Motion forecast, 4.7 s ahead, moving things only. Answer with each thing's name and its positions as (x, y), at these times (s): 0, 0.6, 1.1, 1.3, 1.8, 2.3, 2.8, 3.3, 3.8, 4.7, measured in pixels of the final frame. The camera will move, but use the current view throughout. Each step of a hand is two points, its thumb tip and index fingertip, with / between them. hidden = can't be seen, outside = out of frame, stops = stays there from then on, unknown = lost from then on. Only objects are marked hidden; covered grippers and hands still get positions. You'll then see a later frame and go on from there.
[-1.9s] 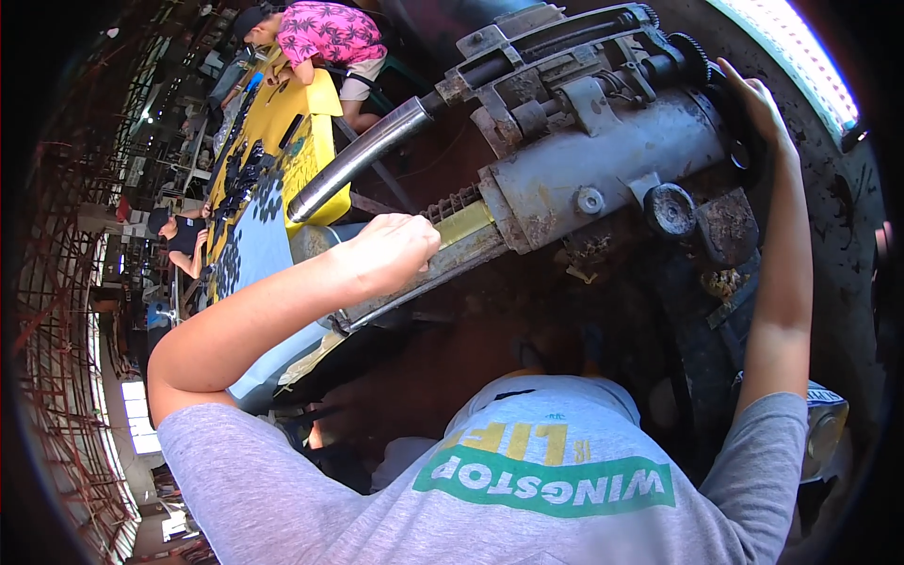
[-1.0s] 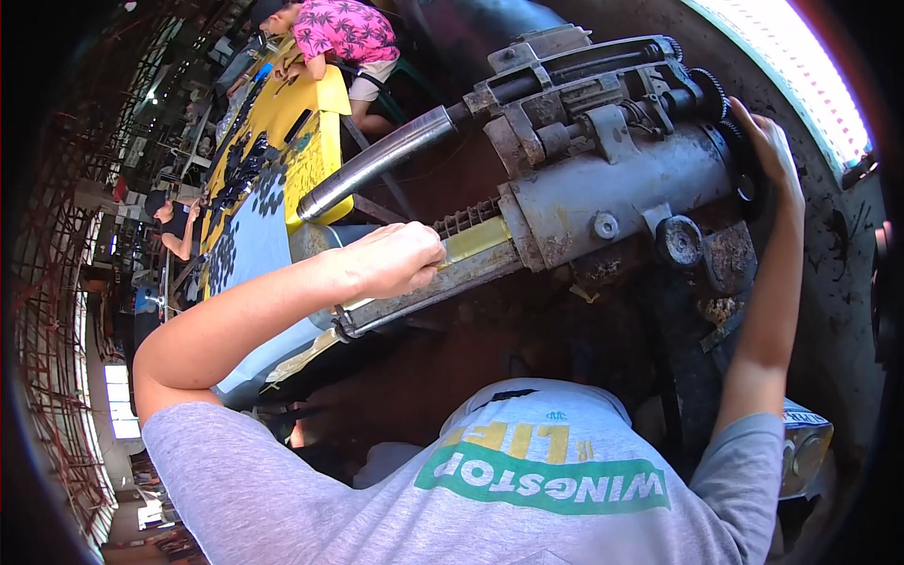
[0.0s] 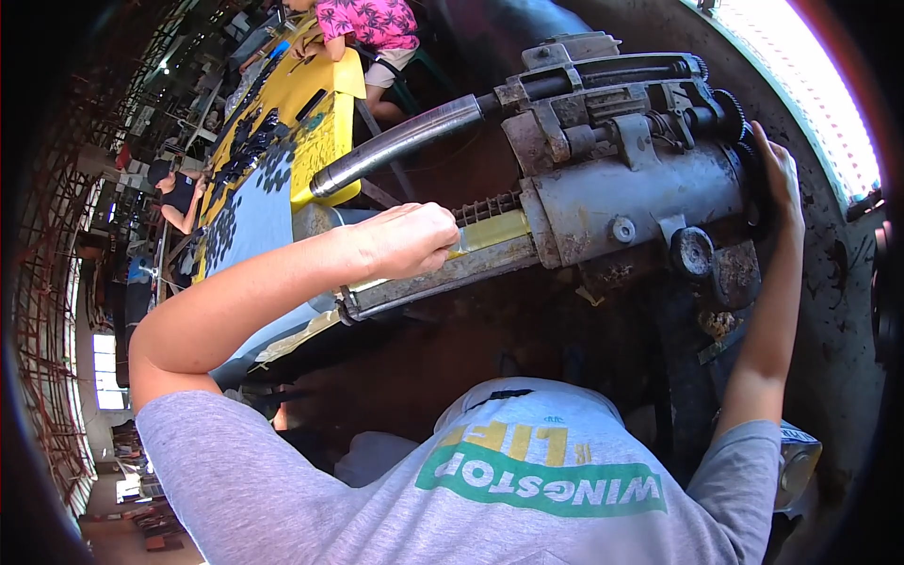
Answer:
left hand: (440, 255)/(432, 248) (443, 245)/(429, 237) (446, 247)/(431, 235) (444, 252)/(428, 237) (452, 243)/(434, 229) (446, 246)/(430, 233) (443, 247)/(429, 234) (442, 263)/(425, 253) (450, 270)/(427, 262) (452, 233)/(446, 254)
right hand: (765, 126)/(754, 135) (772, 233)/(770, 228) (769, 141)/(761, 134) (760, 146)/(756, 137) (778, 234)/(762, 233) (766, 134)/(752, 148) (768, 246)/(746, 251) (774, 147)/(766, 145) (776, 243)/(763, 250) (778, 220)/(770, 211)

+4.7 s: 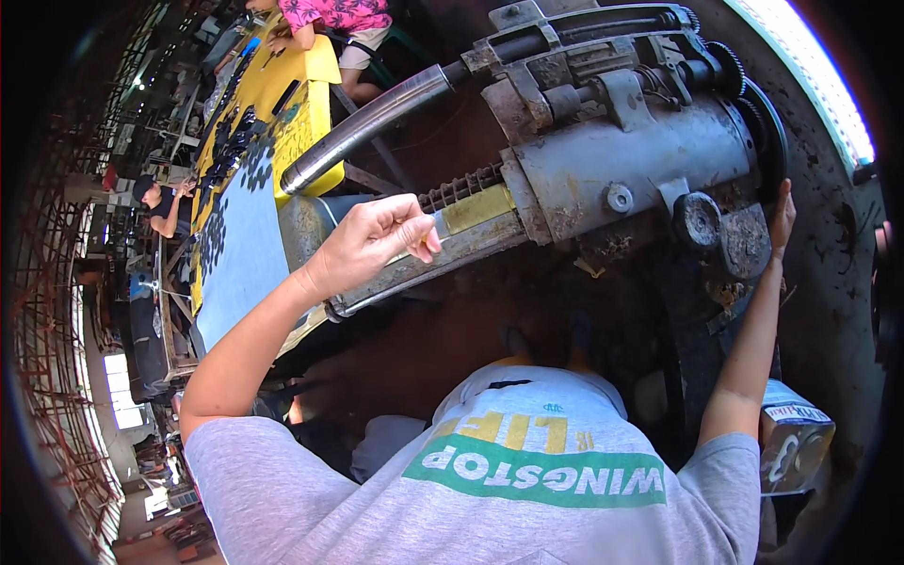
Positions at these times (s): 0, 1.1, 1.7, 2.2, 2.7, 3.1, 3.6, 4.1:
left hand: (430, 220)/(427, 242) (440, 259)/(428, 222) (437, 250)/(424, 240) (423, 248)/(409, 241) (429, 244)/(407, 241) (439, 253)/(404, 256) (444, 226)/(428, 244) (435, 213)/(431, 238)
right hand: (784, 183)/(775, 173) (783, 139)/(779, 124) (758, 84)/(760, 106) (771, 163)/(766, 147) (775, 86)/(767, 94) (772, 117)/(764, 109) (787, 198)/(776, 191) (467, 249)/(462, 217)

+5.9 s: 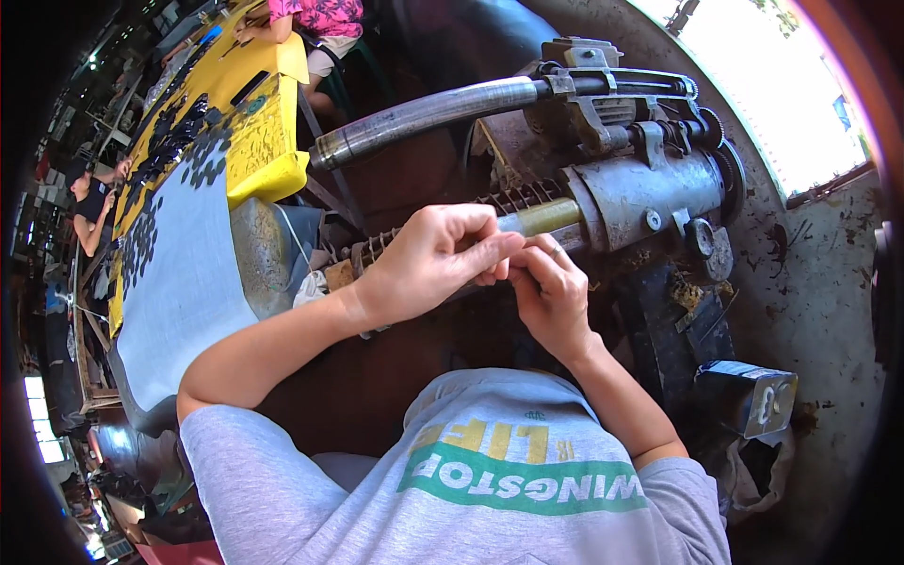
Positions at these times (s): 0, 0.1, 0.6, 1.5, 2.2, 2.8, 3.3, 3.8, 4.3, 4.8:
scrap of dried yellow glue: hidden hidden (523, 239) (529, 222) (529, 228) (513, 215) (524, 213) (519, 216) (497, 213) (494, 189)
left hand: (520, 247)/(504, 268) (507, 273)/(493, 267) (509, 284)/(517, 235) (518, 239)/(531, 221) (515, 239)/(514, 237) (511, 230)/(505, 232) (521, 228)/(516, 229) (517, 234)/(513, 234) (501, 227)/(490, 232) (506, 203)/(494, 212)
right hand: (515, 268)/(512, 264) (518, 272)/(516, 266) (533, 242)/(537, 237) (534, 227)/(538, 221) (532, 227)/(536, 222) (547, 239)/(554, 199) (512, 242)/(509, 238) (522, 253)/(518, 235) (755, 136)/(752, 157) (719, 137)/(715, 142)

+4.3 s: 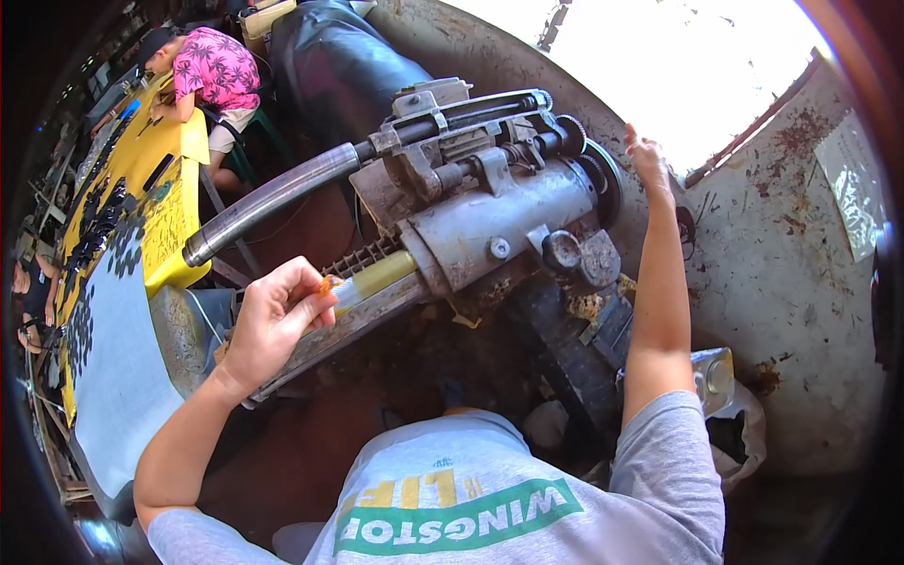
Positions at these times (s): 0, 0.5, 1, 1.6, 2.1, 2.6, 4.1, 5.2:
scrap of dried yellow glue: (325, 285) (321, 265) (310, 259) (311, 259) (256, 267) (521, 327) (588, 327) (578, 344)
left hand: (331, 297)/(321, 304) (333, 274)/(325, 285) (322, 270)/(317, 279) (323, 267)/(318, 277) (271, 278)/(262, 281) (519, 391)/(520, 332) (573, 340)/(576, 338) (552, 321)/(570, 345)
right hand: (624, 125)/(627, 146) (590, 138)/(587, 145) (626, 215)/(621, 208) (600, 135)/(599, 159) (619, 230)/(607, 230) (654, 238)/(654, 227) (590, 346)/(604, 324) (583, 360)/(584, 358)

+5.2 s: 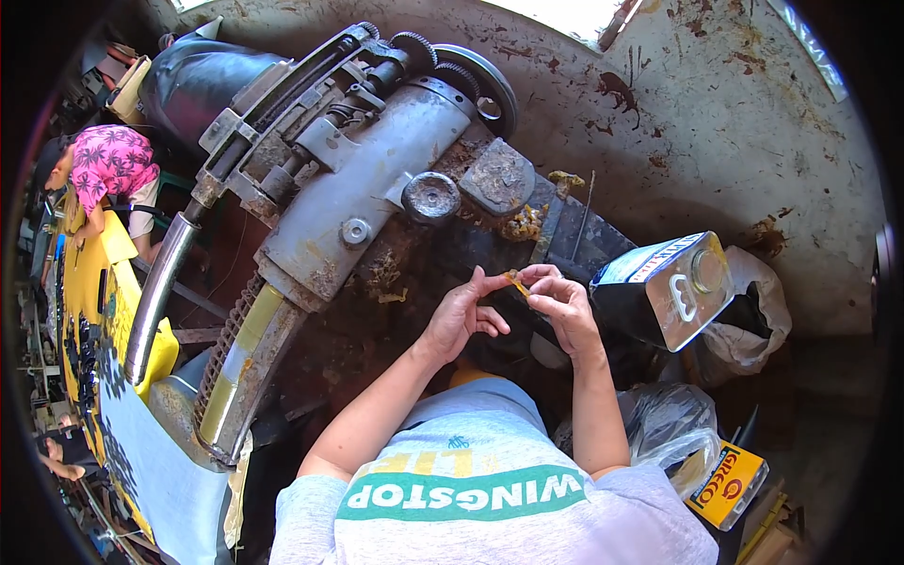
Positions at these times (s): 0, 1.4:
scrap of dried yellow glue: (518, 284) (534, 226)
left hand: (476, 269)/(513, 285) (470, 294)/(478, 308)
right hand: (530, 301)/(530, 297) (541, 244)/(545, 226)

